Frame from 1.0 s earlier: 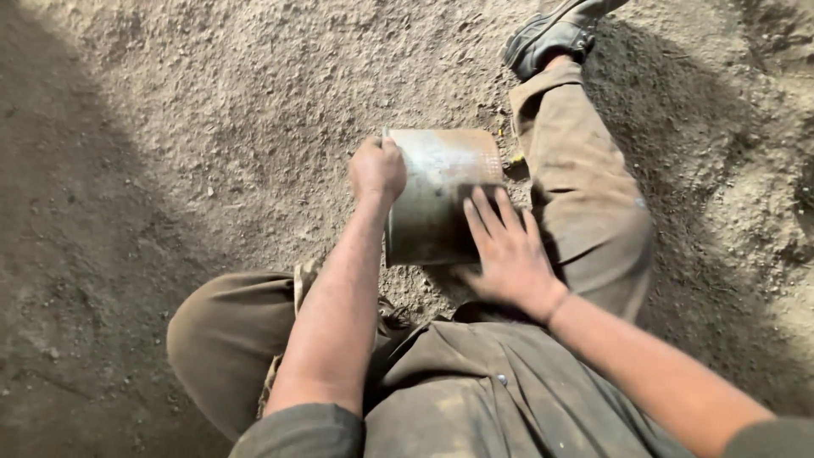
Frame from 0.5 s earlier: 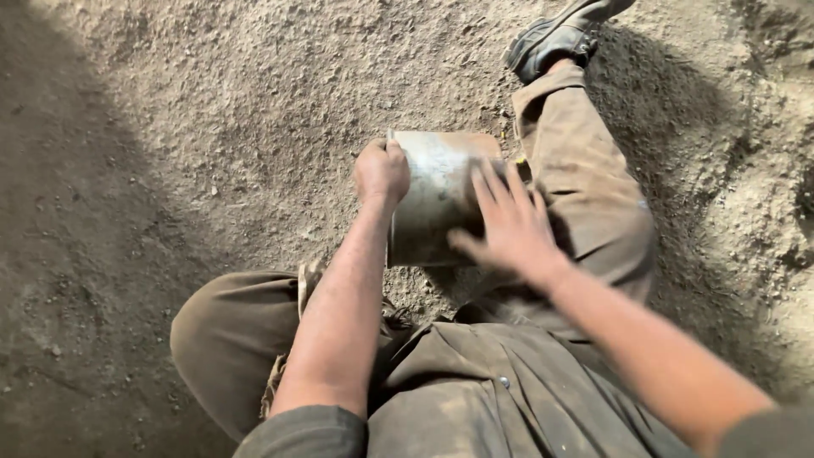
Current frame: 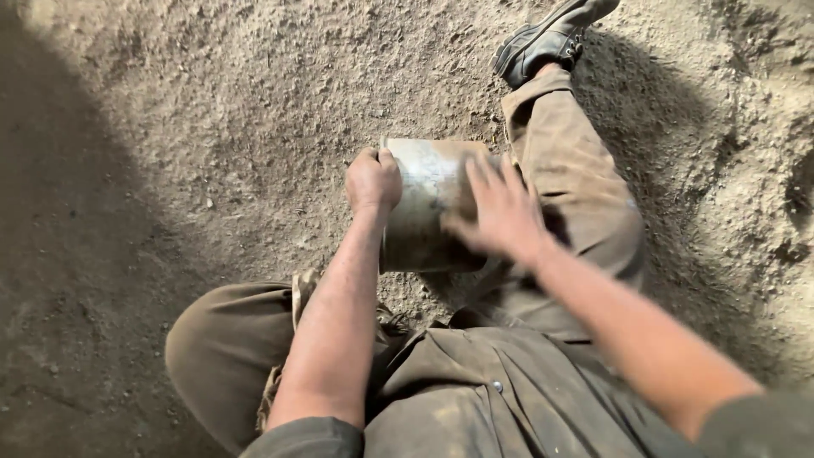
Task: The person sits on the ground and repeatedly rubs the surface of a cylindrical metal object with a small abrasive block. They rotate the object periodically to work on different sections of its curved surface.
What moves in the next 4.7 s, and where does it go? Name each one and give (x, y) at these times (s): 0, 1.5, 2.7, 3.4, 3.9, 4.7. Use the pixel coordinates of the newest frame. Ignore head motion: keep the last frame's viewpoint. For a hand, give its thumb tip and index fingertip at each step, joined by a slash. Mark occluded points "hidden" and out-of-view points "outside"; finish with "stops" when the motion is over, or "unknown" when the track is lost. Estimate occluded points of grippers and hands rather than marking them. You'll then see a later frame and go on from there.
brown folded sandpaper: (490, 181) (479, 168) (490, 176) (497, 210) (490, 131) (518, 142)
right hand: (445, 218)/(474, 156) (438, 201)/(463, 142) (447, 213)/(475, 154) (458, 256)/(483, 189) (482, 147)/(485, 130) (547, 125)/(519, 125)

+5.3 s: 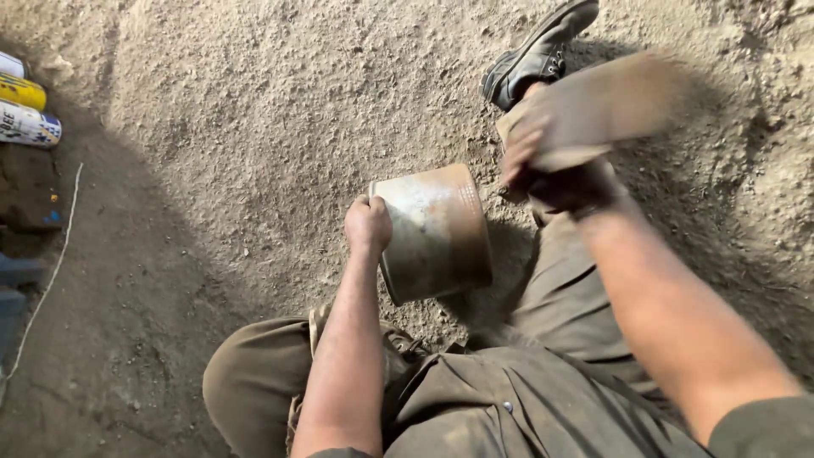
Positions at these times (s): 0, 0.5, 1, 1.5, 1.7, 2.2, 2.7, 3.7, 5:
brown folded sandpaper: (595, 112) (480, 191) (468, 211) (480, 203) (483, 203) (488, 190) (470, 214) (469, 236) (490, 218)
left hand: (375, 198)/(379, 207) (380, 199)/(370, 198) (420, 210)/(407, 189) (454, 208)/(431, 197) (455, 207)/(428, 193) (451, 204)/(421, 190) (401, 194)/(379, 178) (387, 185)/(389, 193) (391, 189)/(391, 201)
right hand: (515, 150)/(513, 169) (505, 180)/(495, 190) (490, 196)/(489, 203) (487, 196)/(478, 194) (490, 192)/(477, 191) (481, 190)/(477, 182) (471, 228)/(467, 205) (462, 240)/(459, 223) (479, 232)/(476, 216)

